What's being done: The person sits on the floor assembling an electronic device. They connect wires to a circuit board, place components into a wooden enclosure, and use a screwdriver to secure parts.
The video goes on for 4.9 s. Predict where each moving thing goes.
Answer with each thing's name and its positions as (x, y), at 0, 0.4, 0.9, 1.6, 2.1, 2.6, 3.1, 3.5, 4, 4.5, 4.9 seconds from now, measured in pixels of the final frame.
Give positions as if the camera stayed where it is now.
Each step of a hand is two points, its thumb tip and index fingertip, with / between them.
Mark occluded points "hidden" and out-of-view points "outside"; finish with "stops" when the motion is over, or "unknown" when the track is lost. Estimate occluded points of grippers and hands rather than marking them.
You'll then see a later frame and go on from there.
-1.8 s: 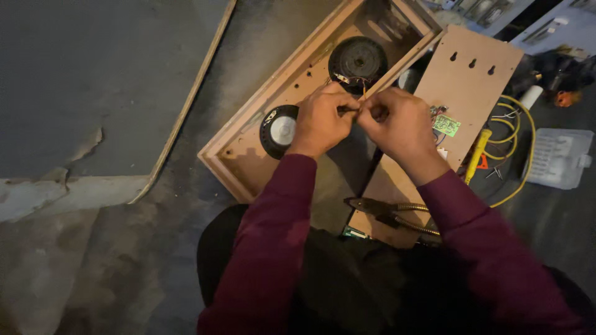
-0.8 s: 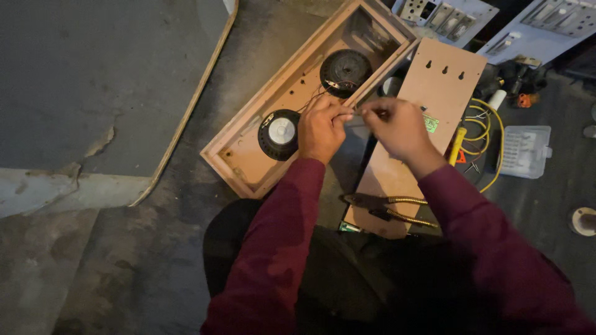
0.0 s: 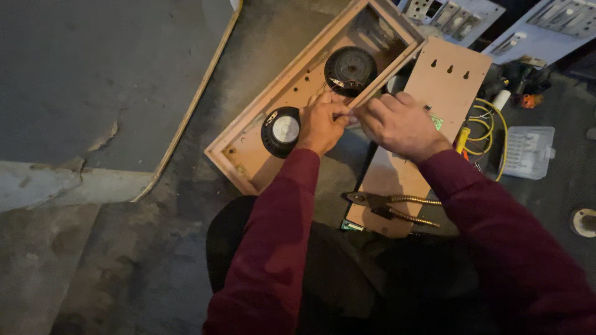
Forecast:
thin yellow lead wires: hidden hidden (362, 112) (366, 113) (369, 114) (379, 103) (362, 109) (367, 106) (367, 109) stops
red and black speaker wires: (328, 91) (328, 86) (329, 87) (329, 87) (340, 97) (350, 106) (336, 113) (329, 113) (335, 114) (363, 86) (360, 94)
left hand: (350, 119)/(351, 113) (345, 117)/(349, 109) (348, 117)/(351, 111) (345, 118)/(350, 110) (355, 113)/(356, 107) (344, 103)/(350, 95) (328, 96)/(330, 87) (332, 80)/(329, 82) (339, 80)/(357, 65) (365, 87)/(364, 83) (362, 101)/(365, 97)
right hand: (368, 125)/(364, 115) (349, 111)/(361, 107) (372, 101)/(381, 99) (354, 105)/(371, 110) (386, 121)/(386, 111) (362, 133)/(359, 122) (374, 118)/(375, 109) (381, 114)/(383, 100) (363, 122)/(361, 112) (369, 115)/(369, 109) (375, 113)/(375, 110)

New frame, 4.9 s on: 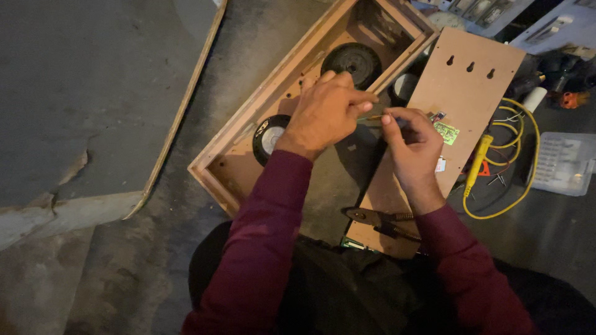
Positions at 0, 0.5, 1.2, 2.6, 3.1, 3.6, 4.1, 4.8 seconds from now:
wooden back panel with circuitry: (445, 145) (445, 145) (445, 145) (445, 145) (445, 145) (445, 145) (445, 145) (436, 127)
pliers with striped handles: (382, 221) (382, 221) (382, 221) (382, 221) (382, 221) (382, 221) (382, 221) (457, 274)
thin yellow lead wires: (374, 117) (378, 113) (387, 119) (386, 113) (388, 116) (391, 114) (410, 137) (404, 132)
red and black speaker wires: (367, 99) (362, 109) (341, 78) hidden (306, 104) (332, 95) (361, 85) (324, 97)
left hand: (369, 106)/(374, 100) (367, 113)/(373, 110) (385, 122)/(385, 110) (372, 103)/(389, 83) (378, 107)/(394, 84) (379, 108)/(386, 98) (368, 138)/(390, 105) (367, 185)/(355, 167)
right hand: (385, 119)/(386, 114) (383, 120)/(388, 118) (398, 117)/(392, 119) (392, 114)/(398, 114) (389, 108)/(388, 112) (384, 113)/(386, 112) (415, 206)/(421, 187) (430, 216)/(455, 184)

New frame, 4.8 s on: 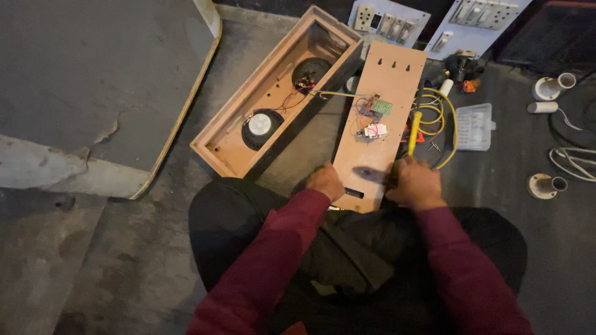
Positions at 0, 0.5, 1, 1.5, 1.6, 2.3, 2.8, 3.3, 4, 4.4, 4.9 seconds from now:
wooden back panel with circuitry: (379, 128) (382, 127) (377, 107) (369, 116) (370, 120) (366, 120) (373, 118) stops
pliers with striped handles: (384, 177) (427, 176) stops
orange plastic faceplate: (419, 138) (419, 138) (419, 138) (419, 138) (419, 138) (422, 132) (341, 146) (337, 144) (353, 153) stops
narrow green circuit board: (333, 207) (333, 207) (333, 207) (333, 207) (333, 207) (333, 207) (333, 207) (330, 205) (361, 150) (362, 151) (372, 146)
yellow soldering iron: (413, 132) (413, 132) (413, 132) (413, 132) (430, 127) (446, 130) stops
left hand: (338, 183)/(327, 171) (344, 173)/(333, 165) (337, 164)/(322, 150) (334, 176)/(315, 159) (335, 179)/(313, 161) (333, 172)/(316, 151) (331, 141)/(327, 132) (328, 141)/(319, 133) (348, 154)/(345, 138) stops
right hand: (389, 195)/(401, 166) (374, 191)/(383, 196) (375, 183)/(373, 176) (413, 159)/(420, 135) (416, 146)/(430, 134) (428, 146)/(435, 140) (364, 164)/(367, 159) (340, 210)/(335, 198) (372, 160)/(373, 145) (369, 162)/(370, 147) (373, 154)/(379, 143)

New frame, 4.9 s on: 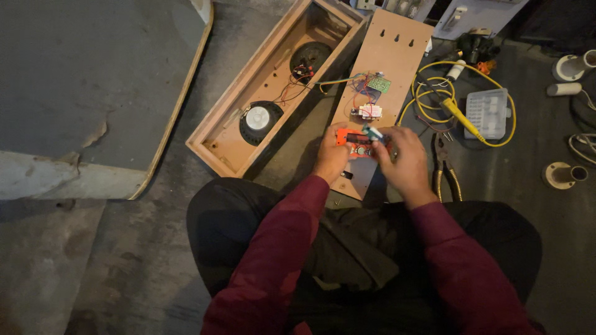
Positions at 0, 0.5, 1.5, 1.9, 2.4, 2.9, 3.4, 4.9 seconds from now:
left hand: (350, 145)/(348, 124) (352, 149)/(354, 126) (353, 144)/(353, 124) (348, 141)/(349, 122) (352, 145)/(354, 126) (344, 144)/(347, 126) (354, 145)/(357, 128) (340, 133)/(341, 119)
right hand: (376, 143)/(381, 131) (381, 139)/(392, 127) (376, 140)/(378, 128) (397, 132)/(396, 129) (387, 134)/(388, 134) (387, 140)/(387, 136) (382, 141)/(395, 121) (389, 141)/(391, 131)

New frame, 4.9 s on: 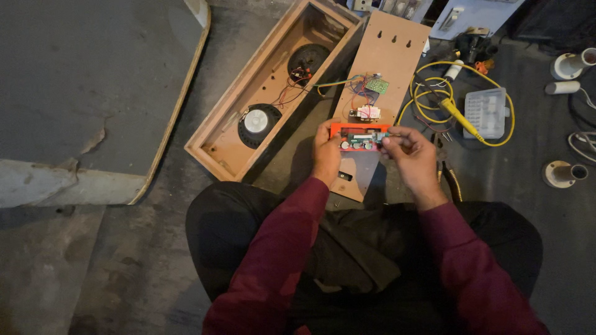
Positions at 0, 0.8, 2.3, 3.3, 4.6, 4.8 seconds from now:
orange plastic faceplate: (359, 137) (364, 137) (361, 149) (362, 150) (355, 140) (354, 139)
narrow green circuit board: (365, 139) (366, 137) (381, 143) (374, 149) (363, 134) (361, 134)
left hand: (339, 135)/(340, 120) (342, 134)/(345, 120) (360, 144)/(360, 127) (362, 141)/(358, 130) (344, 128)/(342, 117) (343, 129)/(341, 117)
right hand: (388, 141)/(389, 131) (388, 142)/(390, 136) (384, 142)/(382, 128) (377, 149)/(376, 133) (384, 149)/(381, 141) (380, 151)/(378, 141)

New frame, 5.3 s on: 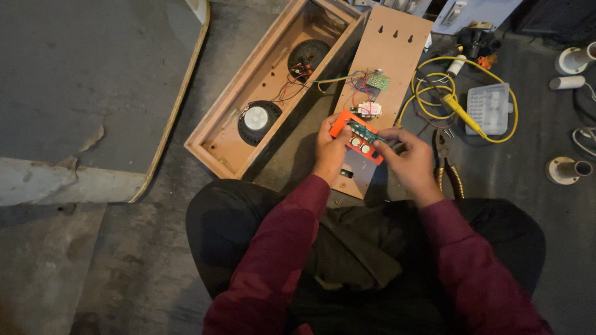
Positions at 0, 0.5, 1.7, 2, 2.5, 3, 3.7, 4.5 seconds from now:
orange plastic faceplate: (358, 137) (358, 140) (361, 156) (357, 152) (360, 149) (360, 148) (356, 131) (360, 137)
narrow green circuit board: (366, 133) (365, 139) (380, 136) (377, 138) (379, 131) (384, 131) (380, 134) (373, 130)
left hand: (348, 127)/(344, 114) (349, 130)/(347, 116) (364, 140)/(361, 125) (361, 135)/(354, 121) (369, 144)/(362, 123) (366, 138)/(361, 122) (349, 126)/(348, 117) (341, 127)/(344, 122)
right hand: (377, 145)/(381, 136) (378, 145)/(378, 139) (390, 137)/(398, 118) (392, 136)/(398, 121) (387, 138)/(396, 117) (390, 136)/(398, 116) (388, 138)/(393, 120) (390, 130)/(394, 115)

